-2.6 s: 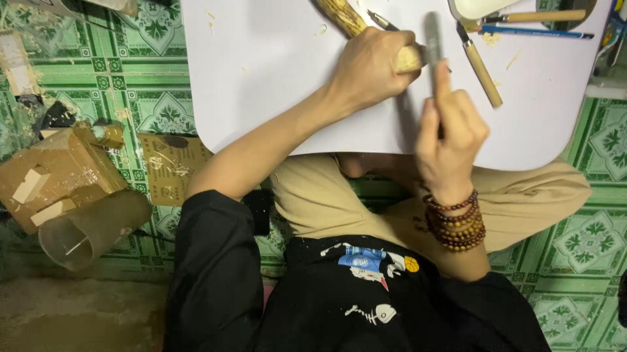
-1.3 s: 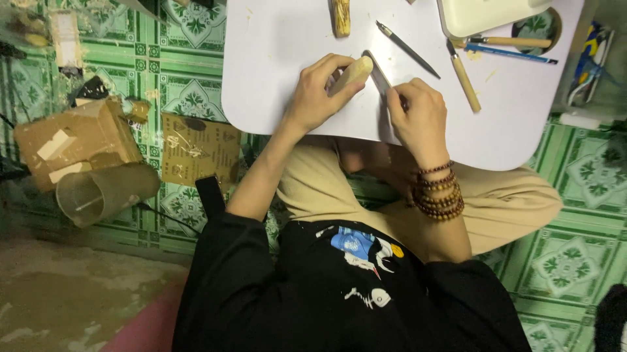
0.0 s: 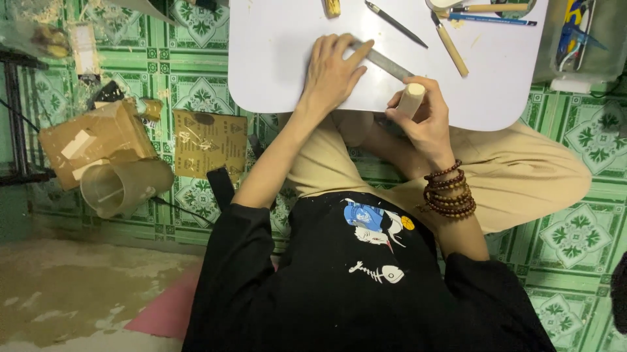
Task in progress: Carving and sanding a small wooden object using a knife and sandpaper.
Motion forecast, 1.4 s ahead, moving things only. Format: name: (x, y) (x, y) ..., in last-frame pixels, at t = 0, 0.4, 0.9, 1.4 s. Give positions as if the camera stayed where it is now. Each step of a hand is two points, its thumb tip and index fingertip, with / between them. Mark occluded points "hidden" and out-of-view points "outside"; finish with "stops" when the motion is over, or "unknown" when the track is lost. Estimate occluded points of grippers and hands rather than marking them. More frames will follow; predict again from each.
pale carved wooden piece: (410, 101) (405, 94) (389, 77) (381, 64)
flat grey file: (382, 62) (367, 60) (366, 70) (367, 67)
left hand: (363, 65)/(369, 41) (364, 87)/(343, 81) (363, 98)/(370, 51) (372, 99)/(374, 25)
right hand: (387, 109)/(404, 83) (398, 104)/(398, 77) (384, 89)/(386, 63) (377, 71)/(391, 54)

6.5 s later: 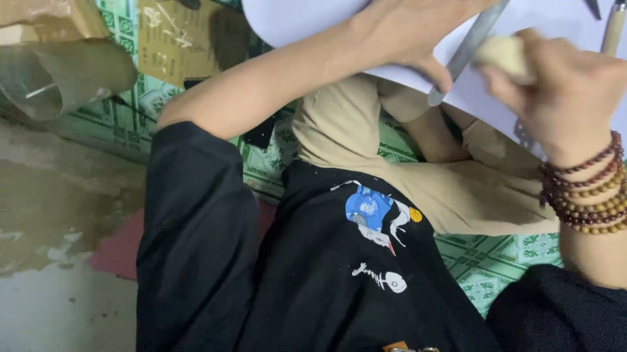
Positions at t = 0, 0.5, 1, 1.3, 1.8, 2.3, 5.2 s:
pale carved wooden piece: (506, 58) (532, 119) (509, 160) (547, 109) (510, 92) (497, 85) (513, 69)
sandpaper sheet, dark grey with tan printed back: (191, 39) (191, 39) (191, 39) (191, 39) (191, 39) (175, 38) (379, 6)
right hand: (485, 65)/(520, 40) (569, 124)/(497, 107) (540, 148)/(486, 118) (583, 123)/(523, 90) (530, 104)/(496, 64) (507, 99)/(487, 62) (480, 63)/(518, 46)

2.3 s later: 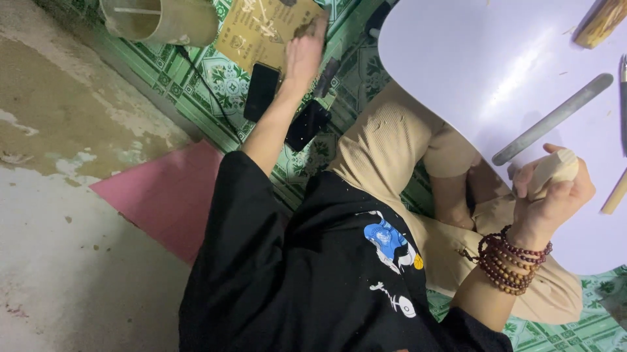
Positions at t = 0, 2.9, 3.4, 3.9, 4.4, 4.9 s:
pale carved wooden piece: (554, 171) (565, 164) (494, 172) (568, 168) (602, 168) (584, 121)
sandpaper sheet, dark grey with tan printed back: (271, 29) (480, 77) (479, 76) (478, 74) (481, 87) (484, 80)
left hand: (306, 49)/(323, 16) (526, 109)/(572, 67) unknown
right hand: (567, 183)/(544, 152) (541, 150)/(575, 149) (528, 175)/(513, 150) (547, 170)/(574, 155) (594, 168)/(594, 153) (565, 120)/(605, 121)

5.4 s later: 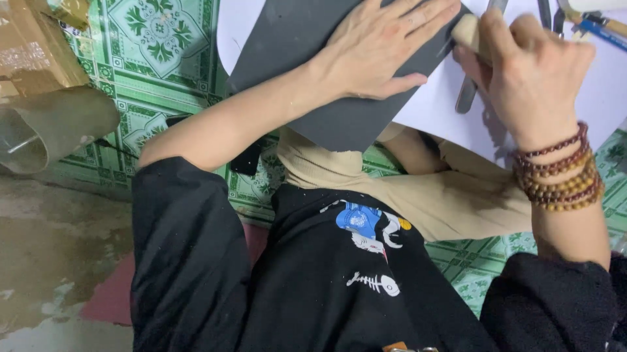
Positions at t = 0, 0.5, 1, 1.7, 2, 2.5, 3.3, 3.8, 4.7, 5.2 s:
pale carved wooden piece: (468, 32) (463, 40) (453, 54) (449, 56) (444, 70) (445, 62) (448, 59) (442, 64) (473, 36) (466, 39)
right hand: (436, 51)/(484, 28) (445, 51)/(487, 32) (440, 59)/(481, 44) (439, 63)/(477, 44) (436, 66)/(468, 53) (434, 70)/(475, 50) (440, 62)/(475, 47) (427, 71)/(471, 46) (449, 53)/(489, 29) (446, 52)/(484, 30)

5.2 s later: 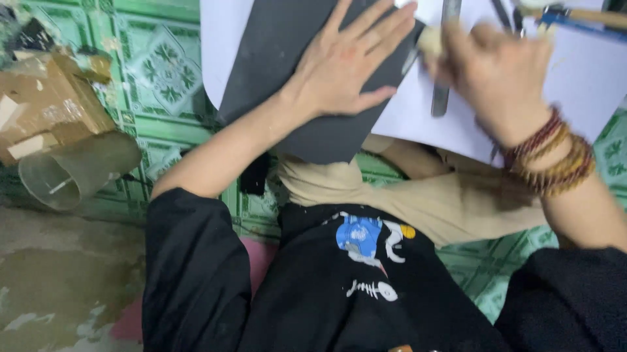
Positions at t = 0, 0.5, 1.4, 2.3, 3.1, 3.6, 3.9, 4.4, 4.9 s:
pale carved wooden piece: (430, 42) (418, 66) (502, 121) (440, 51) (427, 45) (418, 53) (430, 38) (430, 41) (420, 60)
right hand: (413, 57)/(446, 32) (406, 81)/(434, 55) (512, 139)/(467, 116) (423, 63)/(446, 28) (413, 61)/(434, 29) (411, 58)/(438, 32) (415, 57)/(440, 29) (417, 56)/(443, 24) (413, 68)/(436, 41)

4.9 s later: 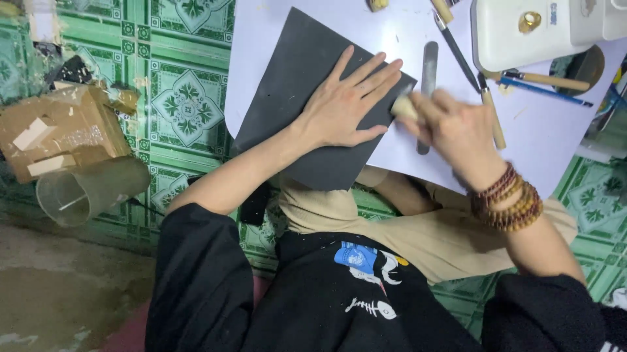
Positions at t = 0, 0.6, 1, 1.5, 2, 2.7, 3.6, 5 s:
pale carved wooden piece: (405, 109) (418, 90) (410, 107) (417, 89) (419, 92) (488, 144) (489, 149) (422, 96)
right hand: (398, 114)/(416, 95) (400, 107)/(423, 81) (399, 116)/(418, 92) (401, 106)/(422, 82) (402, 110)/(424, 76) (514, 148)/(466, 127) (516, 146)/(470, 134) (419, 103)/(427, 80)

